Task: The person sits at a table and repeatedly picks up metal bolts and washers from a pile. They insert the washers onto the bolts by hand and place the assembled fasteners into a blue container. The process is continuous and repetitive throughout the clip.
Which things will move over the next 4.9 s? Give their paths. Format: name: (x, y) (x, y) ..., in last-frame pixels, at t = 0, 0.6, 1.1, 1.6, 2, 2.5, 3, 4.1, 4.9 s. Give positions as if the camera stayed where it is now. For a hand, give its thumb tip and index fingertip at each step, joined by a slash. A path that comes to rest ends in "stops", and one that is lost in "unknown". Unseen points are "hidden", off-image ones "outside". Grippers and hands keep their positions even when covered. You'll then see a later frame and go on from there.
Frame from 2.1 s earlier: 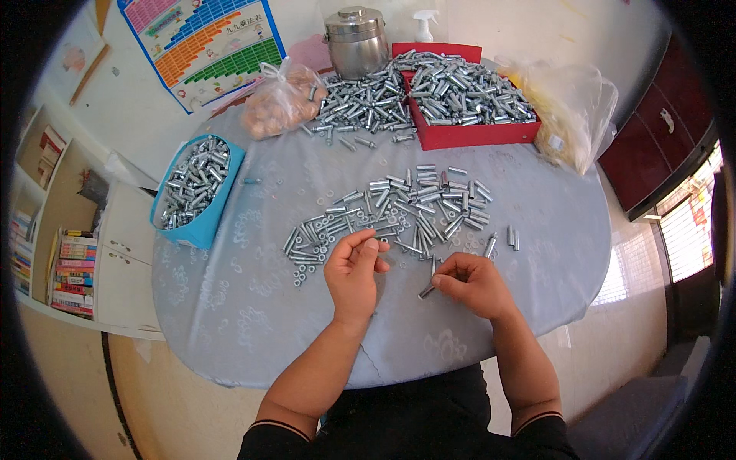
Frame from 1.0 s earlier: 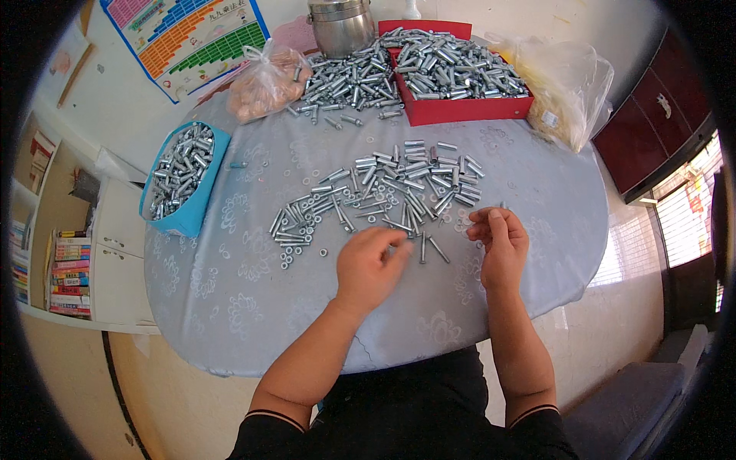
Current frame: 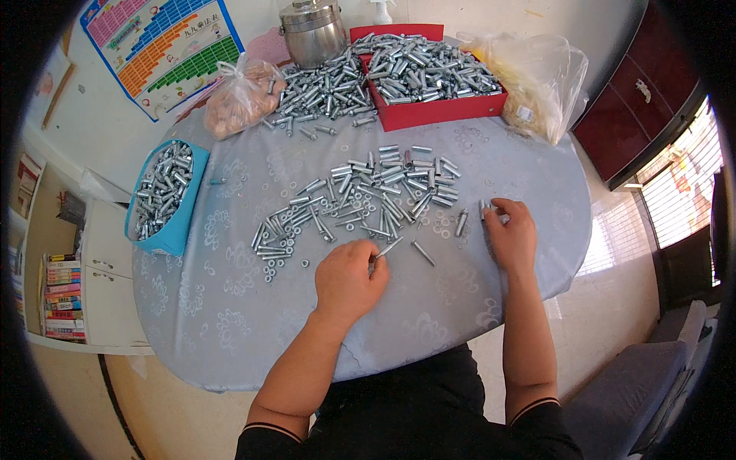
silver threaded bolt: (388, 248) (378, 240) (387, 240) (375, 232) (369, 226) (362, 221) (365, 224) (380, 231) (367, 226)
silver metal sleeve: (489, 209) (486, 188) (503, 170) (428, 202) (406, 173) (400, 200) (397, 210) (382, 230) (370, 225)
left hand: (380, 261)/(374, 258) (376, 252)/(368, 247) (379, 255)/(373, 248) (367, 245)/(361, 241) (361, 238)/(355, 234) (354, 237)/(349, 231) (354, 237)/(350, 229) (376, 245)/(375, 230) (363, 237)/(364, 225)
right hand: (492, 212)/(498, 205) (471, 213)/(472, 207) (512, 177)/(518, 170) (436, 207)/(438, 198) (413, 183)/(406, 172) (407, 199)/(395, 185) (403, 218)/(395, 206) (394, 228)/(393, 219) (440, 209)/(439, 204)

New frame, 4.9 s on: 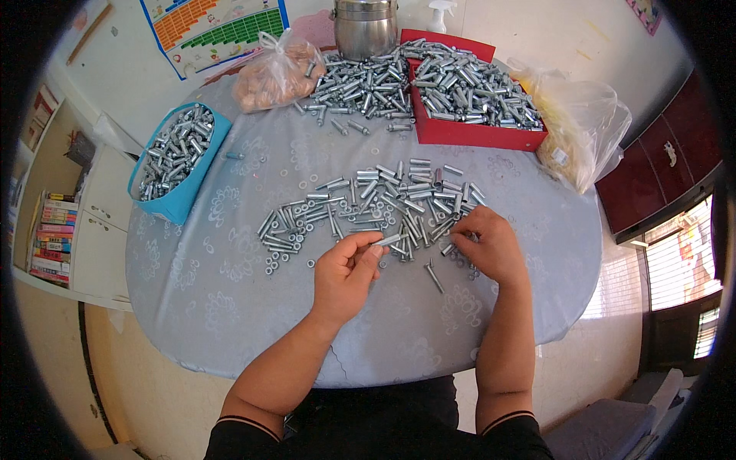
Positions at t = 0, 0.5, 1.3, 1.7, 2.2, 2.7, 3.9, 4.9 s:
silver threaded bolt: (386, 242) (389, 243) (396, 247) (392, 243) (391, 244) (364, 226) (386, 239) (387, 239)
silver metal sleeve: (389, 240) (391, 242) (396, 247) (392, 243) (391, 244) (364, 226) (386, 239) (387, 239)
small metal washer: hidden hidden (421, 236) (413, 238) (404, 240) (374, 220) (398, 234) (398, 234)
left hand: (378, 250)/(381, 237) (380, 252)/(383, 239) (386, 258)/(389, 243) (382, 255)/(384, 241) (381, 254)/(384, 240) (356, 236)/(359, 224) (376, 249)/(378, 237) (376, 249)/(379, 238)
right hand: (460, 236)/(459, 231) (456, 234)/(456, 226) (429, 239)/(432, 233) (421, 239)/(421, 233) (415, 245)/(414, 236) (458, 210)/(462, 203) (411, 230)/(410, 223) (409, 236)/(407, 230)

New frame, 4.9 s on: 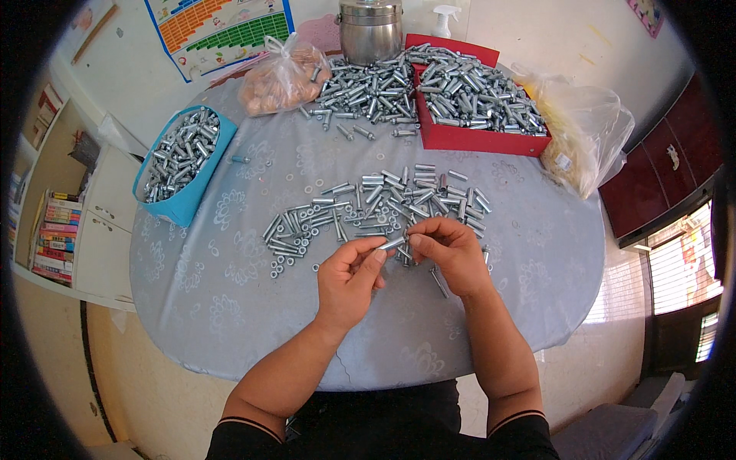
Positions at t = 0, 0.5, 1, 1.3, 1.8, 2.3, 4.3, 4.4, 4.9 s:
silver threaded bolt: (392, 244) (384, 238) (382, 237) (378, 235) (381, 237) (385, 240) (394, 246) stops
silver metal sleeve: (392, 244) (384, 238) (382, 237) (378, 235) (381, 237) (385, 240) (394, 246) stops
small metal washer: (404, 239) (393, 233) (391, 232) (387, 231) (390, 232) (394, 235) (406, 243) stops
small metal lock washer: (407, 237) (395, 232) (394, 231) (389, 229) (393, 231) (396, 234) hidden hidden hidden
small silver hex nut: hidden hidden hidden hidden hidden (429, 217) (412, 241) stops
left hand: (381, 253)/(385, 242) (375, 248)/(377, 237) (372, 247)/(374, 235) (368, 245)/(371, 234) (370, 246)/(372, 234) (375, 249)/(377, 237) (384, 256)/(387, 244) stops
right hand: (414, 241)/(412, 234) (456, 210)/(452, 211) (438, 243)/(444, 237) (456, 221)/(460, 218) (441, 217)/(442, 209) (430, 223)/(432, 217) (412, 244)/(417, 247) stops

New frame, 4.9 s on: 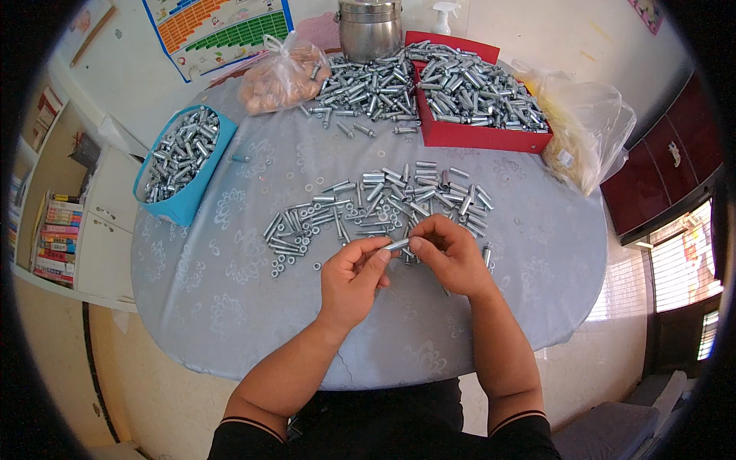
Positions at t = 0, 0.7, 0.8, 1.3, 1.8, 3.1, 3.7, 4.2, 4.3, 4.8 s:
left hand: (386, 255)/(389, 242) (386, 254)/(389, 242) (384, 253)/(388, 242) (386, 254)/(389, 243) (386, 255)/(389, 242) (383, 253)/(387, 242) (384, 253)/(387, 241) (368, 246)/(367, 230) (368, 245)/(368, 231) (397, 266)/(406, 247)
right hand: (414, 240)/(417, 244) (409, 242)/(415, 247) (407, 252)/(416, 254) (405, 254)/(411, 253) (408, 254)/(410, 242) (412, 248)/(412, 242) (418, 242)/(417, 239) (472, 198)/(457, 177) (485, 195)/(470, 180) (503, 194)/(492, 194)

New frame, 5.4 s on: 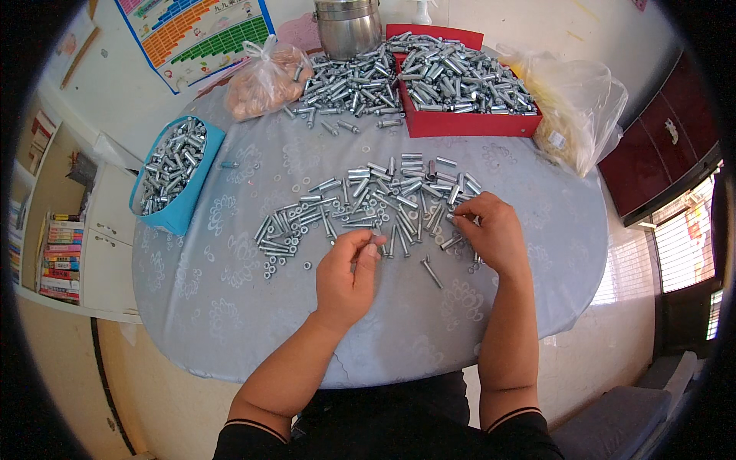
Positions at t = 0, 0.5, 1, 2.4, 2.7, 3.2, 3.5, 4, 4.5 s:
silver metal sleeve: (450, 243) (433, 222) (419, 223) (392, 236) (382, 239) (377, 234) (379, 235) (382, 238) (385, 241)
left hand: (373, 250)/(373, 234) (363, 241)/(361, 225) (358, 240)/(359, 228) (378, 251)/(382, 233) (372, 246)/(375, 235) (363, 240)/(368, 232) (364, 241)/(369, 233) unknown
right hand: (460, 223)/(461, 214) (444, 225)/(438, 216) (430, 217)/(424, 208) (405, 241)/(407, 230) (418, 227)/(416, 226) (444, 234)/(446, 228) (445, 240)/(450, 236) (426, 232)/(431, 229) (411, 244)/(416, 240)

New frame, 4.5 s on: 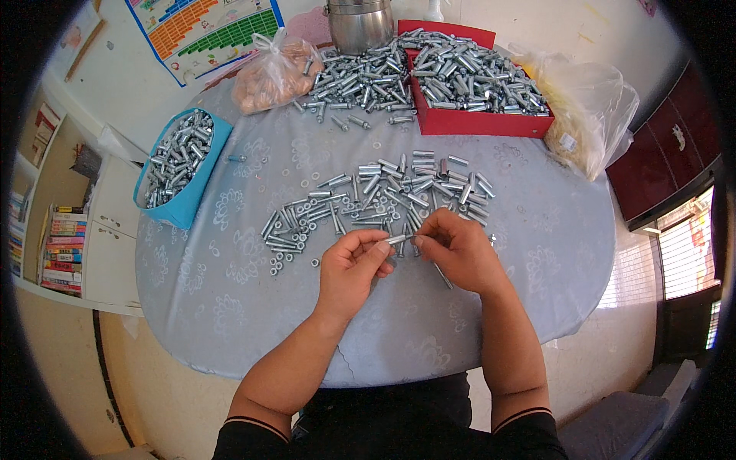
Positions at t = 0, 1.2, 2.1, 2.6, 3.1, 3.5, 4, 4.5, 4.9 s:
silver metal sleeve: (396, 239) hidden (400, 243) (400, 243) (400, 246) (399, 248) (400, 243) (384, 230) (384, 231)
silver threaded bolt: (397, 239) hidden (401, 243) (401, 243) (401, 246) (399, 248) (401, 243) (384, 230) (384, 231)
small metal washer: (416, 237) (415, 242) (416, 241) (415, 241) (414, 242) (411, 244) (413, 241) (394, 225) (395, 226)
right hand: (422, 244)/(427, 239) (424, 250)/(428, 241) (420, 248)/(415, 234) (419, 249)/(418, 237) (417, 250)/(417, 239) (416, 250)/(416, 242) (420, 251)/(414, 233) (459, 210)/(459, 204) (479, 230)/(478, 220)

